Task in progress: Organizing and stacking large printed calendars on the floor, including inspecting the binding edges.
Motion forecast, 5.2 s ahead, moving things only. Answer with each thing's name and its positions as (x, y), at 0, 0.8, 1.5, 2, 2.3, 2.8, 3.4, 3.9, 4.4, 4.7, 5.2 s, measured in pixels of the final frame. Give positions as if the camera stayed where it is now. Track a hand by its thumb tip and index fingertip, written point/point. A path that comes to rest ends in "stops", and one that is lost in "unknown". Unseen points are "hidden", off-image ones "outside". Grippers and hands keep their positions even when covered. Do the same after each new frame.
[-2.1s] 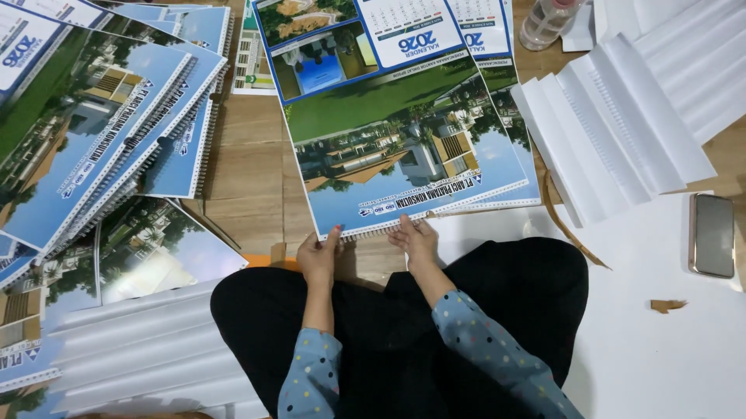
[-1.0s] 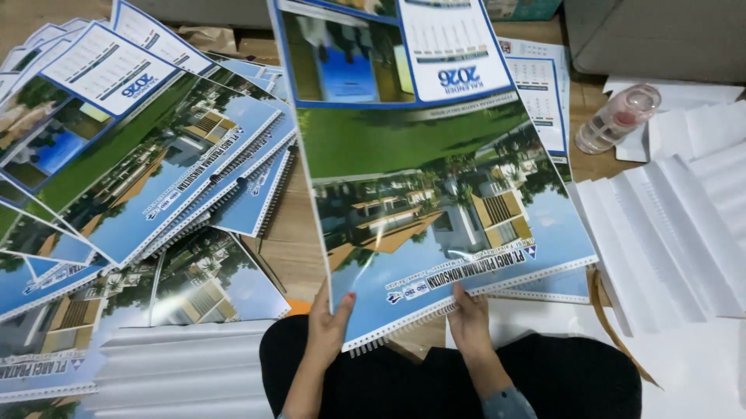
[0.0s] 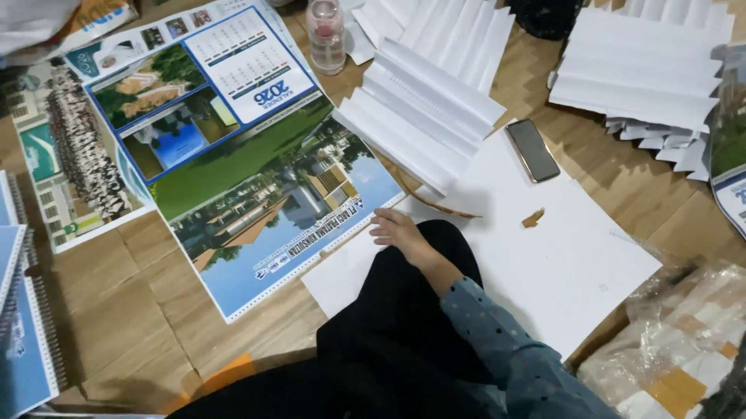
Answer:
2026 wall calendar with blue and green cover: (239, 161) (233, 160) (240, 172) (238, 173) (237, 172) (239, 175) (242, 171) (240, 171) (233, 181) (228, 214) (234, 204)
right hand: (375, 217)/(374, 210) (342, 253)/(337, 246) (344, 232)/(341, 233) (341, 236)/(338, 237) (342, 239)/(339, 239) (351, 245)/(348, 251) (336, 227)/(339, 220) (347, 233)/(345, 224) (356, 239)/(357, 239) stops

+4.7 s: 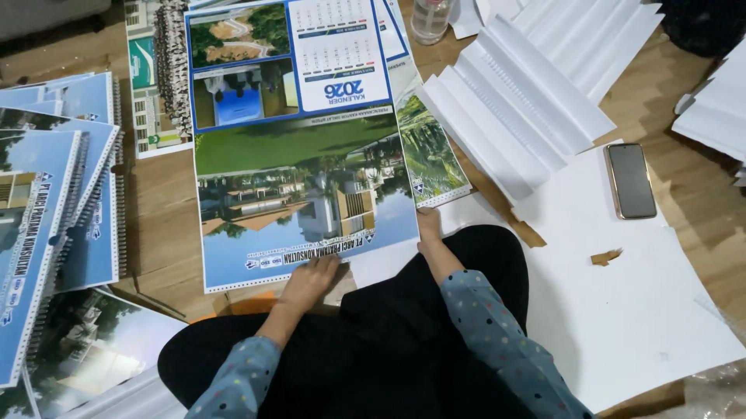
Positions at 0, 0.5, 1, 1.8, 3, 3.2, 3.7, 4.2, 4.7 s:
2026 wall calendar with blue and green cover: (301, 145) (308, 138) (303, 130) (314, 119) (313, 115) (313, 114) (311, 115) (301, 104) (301, 145)
left hand: (329, 264)/(333, 261) (276, 225)/(276, 223) (346, 221)/(346, 217) (375, 213)/(397, 195) (383, 216)/(386, 199) (382, 214)/(386, 199) (378, 211)/(383, 197) (334, 160)/(344, 141) (265, 229)/(242, 218)
right hand: (411, 207)/(413, 209) (411, 213)/(417, 213) (409, 207)/(406, 214) (411, 199)/(410, 197) (407, 205)/(409, 198) (404, 205)/(409, 198) (403, 205)/(409, 199) (438, 207)/(475, 198) (431, 156)/(423, 176)

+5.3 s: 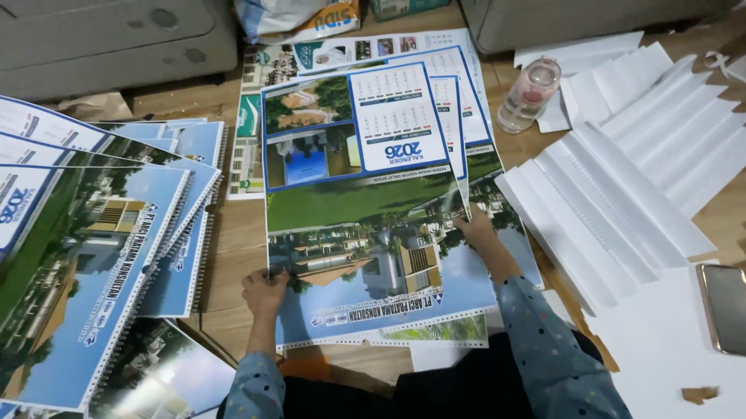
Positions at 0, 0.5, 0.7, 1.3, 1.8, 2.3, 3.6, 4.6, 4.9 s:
2026 wall calendar with blue and green cover: (364, 200) (394, 208) (383, 230) (383, 175) (368, 128) (366, 121) (350, 200) (347, 202) (355, 205)
left hand: (284, 273)/(263, 273) (289, 238)/(279, 237) (272, 235)/(268, 237) (298, 238)/(297, 242) (202, 182)/(155, 157) (199, 145)/(158, 123) (277, 278)/(266, 273) (289, 274)/(267, 269) (321, 277)/(302, 266)
right hand: (448, 219)/(464, 206) (504, 219)/(512, 187) (496, 241)/(497, 219) (502, 196)/(512, 180) (589, 148)/(618, 119) (561, 134)/(578, 114) (460, 239)/(468, 226) (603, 222)/(616, 216) (597, 223)/(615, 224)

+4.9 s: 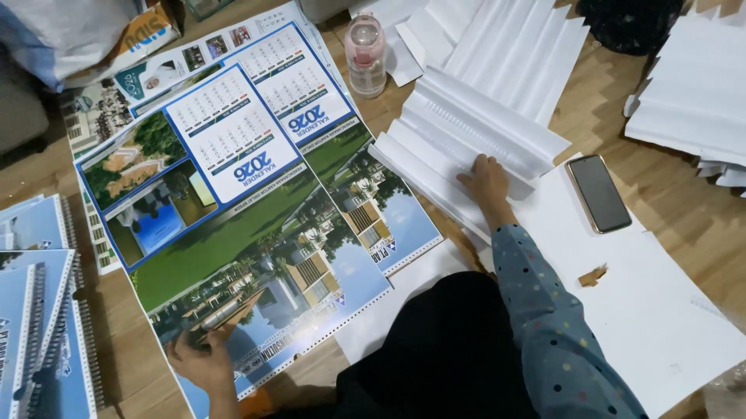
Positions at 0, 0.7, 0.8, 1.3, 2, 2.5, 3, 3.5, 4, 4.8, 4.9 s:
2026 wall calendar with blue and green cover: (233, 242) (223, 246) (223, 246) (223, 246) (223, 246) (223, 246) (224, 249) (221, 253) stops
white wire binding strip: (476, 163) (340, 306) (316, 317) (292, 351) (256, 374) (312, 347) (326, 335) (327, 332) (340, 321) (344, 318) (344, 317)
white wire binding strip: (476, 163) (325, 346) (308, 366) (302, 394) hidden hidden (376, 336) stops
left hand: (212, 336)/(186, 333) (340, 308)/(336, 298) (328, 326)/(323, 308) (291, 346)/(294, 344) (252, 371)/(251, 370) (329, 340)/(324, 339) (312, 342)/(317, 343) (306, 345)/(309, 348) (297, 344)/(297, 355) (299, 341)/(292, 362) (301, 342)/(296, 361)
right hand: (463, 176)/(477, 172) (352, 317)/(347, 314) (347, 327)/(339, 325) (332, 344)/(328, 336) (361, 317)/(355, 310) (384, 310)/(384, 317) (361, 306)/(371, 304) (360, 303)/(375, 299) (361, 299)/(367, 301) stops

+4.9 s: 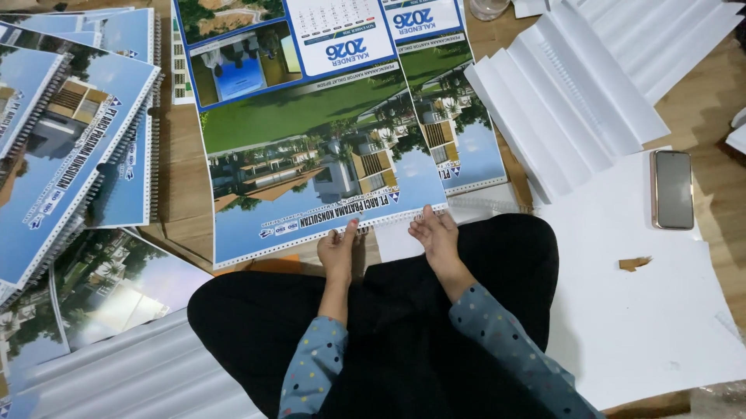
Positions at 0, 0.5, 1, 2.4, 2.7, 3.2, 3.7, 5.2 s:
2026 wall calendar with blue and green cover: (309, 119) (308, 117) (310, 119) (309, 116) (306, 112) (300, 84) (312, 91) (294, 83)
white wire binding strip: (402, 216) (402, 213) (403, 215) (402, 213) (401, 200) (425, 148) (424, 153) (416, 156)
white wire binding strip: (480, 206) (480, 206) (480, 206) (480, 206) (480, 206) (480, 206) (420, 196) (272, 229)
left hand: (359, 221)/(348, 238) (352, 222)/(345, 228) (350, 221)/(348, 235) (344, 222)/(340, 232) (337, 214)/(335, 226) (300, 222)/(305, 226) (299, 230)/(301, 233) (257, 248)/(290, 223)
right hand: (426, 206)/(429, 214) (436, 203)/(433, 210) (432, 204)/(430, 210) (442, 202)/(446, 205) (444, 174)/(450, 174) (478, 140)/(480, 141) (434, 189)/(429, 181) (351, 193)/(346, 194)

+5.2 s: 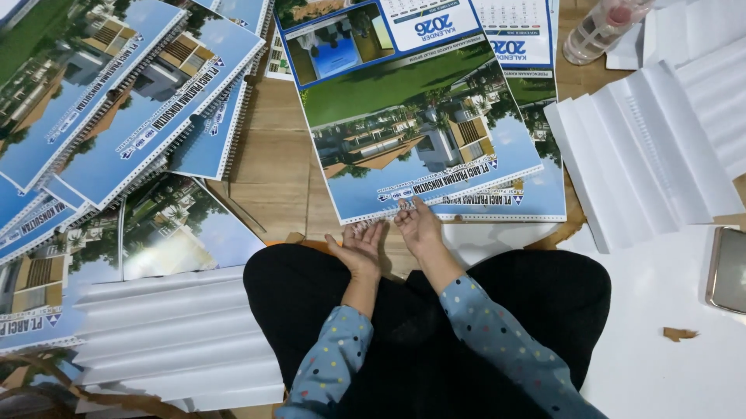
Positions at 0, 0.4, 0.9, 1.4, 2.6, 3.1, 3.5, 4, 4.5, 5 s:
2026 wall calendar with blue and green cover: (402, 84) (407, 87) (410, 86) (404, 87) (406, 89) (404, 91) (409, 92) (406, 100) (402, 71) outside
white wire binding strip: (499, 180) (502, 182) (504, 181) (497, 181) (493, 188) (495, 189) (496, 192) (508, 195) (533, 204) outside
white wire binding strip: (382, 216) (382, 219) (383, 218) (381, 218) (378, 217) (379, 212) (383, 217) (388, 220) (356, 259) (40, 168)
left hand: (324, 229)/(356, 214) (369, 215)/(367, 225) (368, 218)/(366, 228) (361, 215)/(358, 228) (351, 212)/(342, 225) (352, 204)/(343, 214) (342, 211)/(326, 211) (347, 209)/(336, 207) (318, 243)/(312, 211) (28, 209)/(0, 188)
right hand: (419, 200)/(415, 200) (416, 206)/(414, 209) (417, 207)/(416, 209) (413, 208)/(407, 217) (409, 208)/(418, 220) (415, 205)/(419, 212) (428, 204)/(431, 206) (454, 193)/(467, 201) (451, 222)/(460, 198) (170, 97)/(212, 33)

